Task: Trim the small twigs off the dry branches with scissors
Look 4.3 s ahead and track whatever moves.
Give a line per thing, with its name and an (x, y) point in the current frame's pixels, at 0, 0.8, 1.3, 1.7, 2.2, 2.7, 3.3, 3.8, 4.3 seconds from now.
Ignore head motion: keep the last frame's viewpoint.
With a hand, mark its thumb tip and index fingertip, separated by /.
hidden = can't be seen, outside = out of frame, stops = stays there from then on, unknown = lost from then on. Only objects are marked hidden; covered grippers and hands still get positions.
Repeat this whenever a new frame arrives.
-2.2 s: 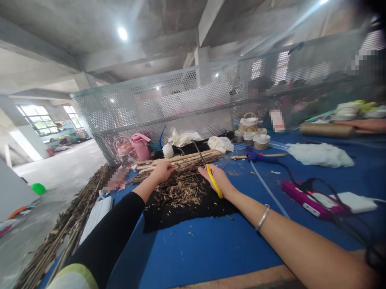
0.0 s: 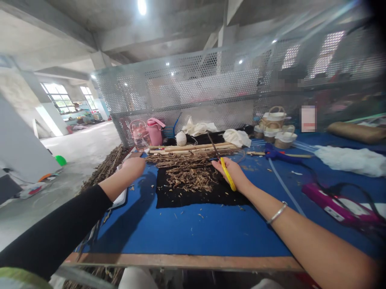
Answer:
yellow-handled scissors: (223, 162) (220, 164) (220, 165) (218, 166) (219, 164) (225, 160) (220, 163) (214, 170) (210, 174)
thin dry branch: hidden hidden hidden hidden hidden hidden (171, 152) (167, 166) (187, 188)
right hand: (212, 163)/(220, 169) (209, 165)/(218, 171) (209, 168)/(219, 172) (208, 169)/(218, 173) (209, 166)/(219, 171) (215, 160)/(224, 167) (211, 166)/(219, 170) (205, 173)/(213, 175) (203, 180)/(211, 179)

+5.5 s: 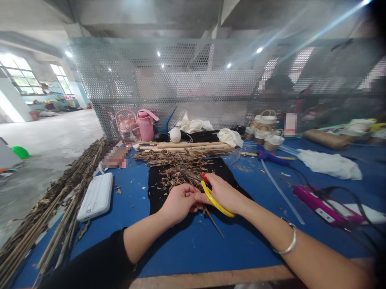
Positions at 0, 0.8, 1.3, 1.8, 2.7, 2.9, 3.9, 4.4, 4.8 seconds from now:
yellow-handled scissors: (204, 185) (203, 187) (202, 188) (202, 188) (201, 188) (200, 188) (200, 188) (198, 176) (197, 175)
thin dry branch: (201, 204) (202, 207) (201, 207) (201, 206) (198, 202) (198, 201) (193, 197) (194, 182) (190, 186)
left hand: (204, 196)/(199, 197) (205, 198)/(199, 198) (202, 197)/(198, 197) (201, 197)/(198, 198) (201, 191)/(196, 194) (201, 189)/(196, 193) (196, 187)/(194, 190) (193, 175)/(194, 181) (190, 174)/(192, 178)
right hand: (195, 198)/(201, 183) (196, 199)/(208, 193) (196, 201)/(203, 185) (196, 200)/(206, 191) (194, 200)/(206, 192) (194, 201)/(205, 191) (194, 200)/(205, 188) (189, 188)/(199, 178) (187, 187)/(197, 174)

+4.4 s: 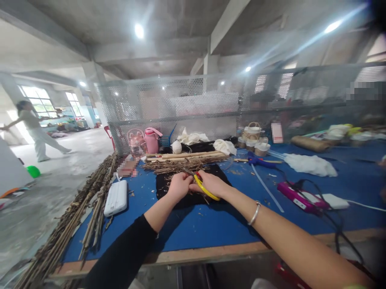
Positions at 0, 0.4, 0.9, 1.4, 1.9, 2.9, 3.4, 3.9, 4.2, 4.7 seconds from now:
thin dry branch: (193, 183) (190, 186) (188, 186) (187, 186) (187, 186) (187, 186) stops

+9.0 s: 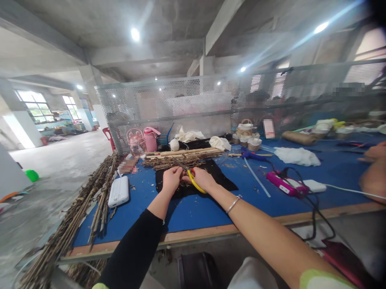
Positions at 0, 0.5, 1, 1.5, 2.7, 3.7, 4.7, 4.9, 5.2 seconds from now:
left hand: (182, 168)/(185, 171) (181, 167)/(184, 171) (187, 170)/(189, 174) (186, 178)/(191, 178) (190, 173)/(192, 176) (188, 171)/(189, 178) (187, 171)/(189, 174) (189, 173)/(189, 177) (188, 173)/(188, 178)
right hand: (183, 178)/(193, 175) (184, 180)/(192, 175) (188, 171)/(195, 172) (185, 174)/(194, 170) (184, 177)/(193, 171) stops

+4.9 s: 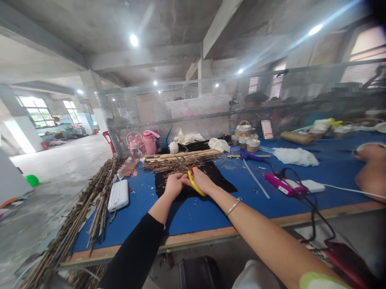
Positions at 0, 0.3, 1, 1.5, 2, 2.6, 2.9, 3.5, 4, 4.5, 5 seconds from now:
left hand: (188, 175)/(188, 180) (187, 175)/(188, 180) (185, 173)/(187, 176) (186, 174)/(186, 181) (185, 173)/(187, 177) (185, 174)/(187, 179) (185, 172)/(187, 176) (185, 173)/(186, 174) (183, 171)/(186, 175) (184, 171)/(187, 172) (182, 171)/(185, 172)

